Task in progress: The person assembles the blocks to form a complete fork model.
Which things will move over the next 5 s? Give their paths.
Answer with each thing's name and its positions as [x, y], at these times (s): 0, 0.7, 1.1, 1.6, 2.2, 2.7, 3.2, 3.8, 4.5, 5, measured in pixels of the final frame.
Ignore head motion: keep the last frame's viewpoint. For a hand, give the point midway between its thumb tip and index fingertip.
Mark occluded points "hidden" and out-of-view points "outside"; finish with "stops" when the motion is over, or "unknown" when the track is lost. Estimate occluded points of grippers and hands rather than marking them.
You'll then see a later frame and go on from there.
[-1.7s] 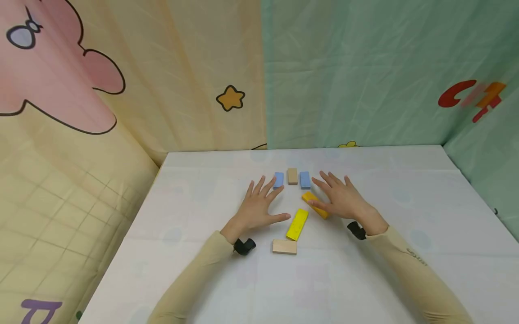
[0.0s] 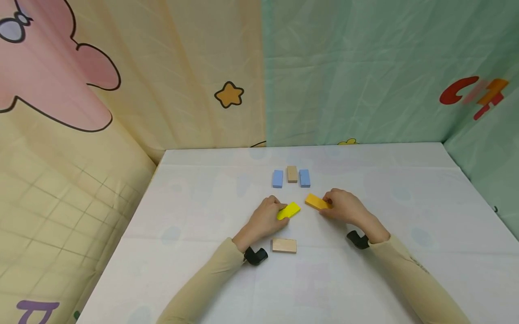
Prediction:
left hand: [286, 214] [284, 213] [287, 214] [286, 208] [291, 211] [293, 213] [292, 215] [291, 212] [288, 211] [293, 230]

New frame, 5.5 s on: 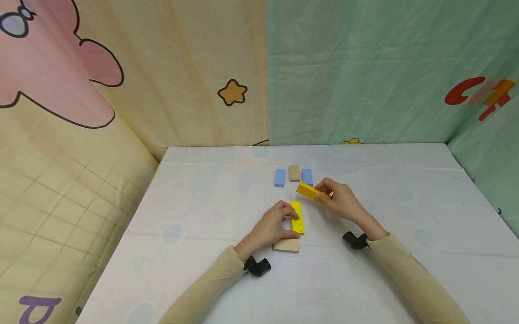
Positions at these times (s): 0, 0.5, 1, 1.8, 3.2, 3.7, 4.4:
long orange block: [313, 193] [302, 196] [298, 196] stops
right hand: [314, 195] [303, 195] [299, 195] [303, 196] stops

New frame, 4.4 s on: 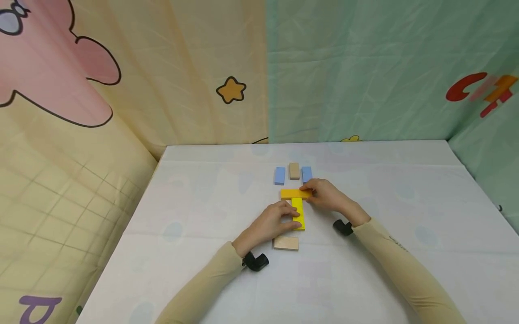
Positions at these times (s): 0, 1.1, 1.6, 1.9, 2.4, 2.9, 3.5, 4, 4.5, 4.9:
long natural wood block: [286, 243] [286, 243] [286, 243] [286, 243] [286, 243] [286, 243] [286, 242] [289, 243] [294, 247] [295, 249]
right hand: [303, 196] [303, 196] [302, 196] [302, 195] [302, 211] [294, 241] [288, 248] [291, 248] [297, 252] [296, 251]

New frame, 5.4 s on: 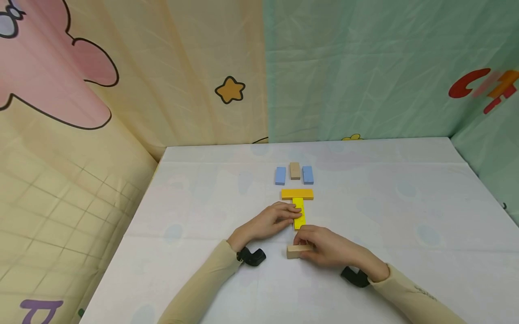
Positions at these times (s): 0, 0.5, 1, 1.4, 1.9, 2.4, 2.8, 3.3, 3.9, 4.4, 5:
long natural wood block: [299, 251] [302, 246] [305, 246] [308, 245] [312, 244] [312, 244] [312, 244] [305, 246] [303, 243] stops
right hand: [298, 254] [297, 244] [299, 244] [305, 241] [310, 240] [309, 245] [309, 250] [305, 253] [302, 251] stops

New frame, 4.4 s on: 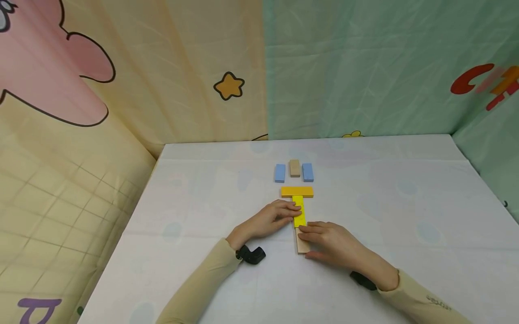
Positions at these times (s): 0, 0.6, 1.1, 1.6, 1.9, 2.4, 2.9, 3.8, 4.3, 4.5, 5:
right hand: [301, 248] [301, 248] [306, 241] [311, 238] [310, 238] [310, 237] [307, 238] [310, 181] [306, 170] [306, 171] unknown

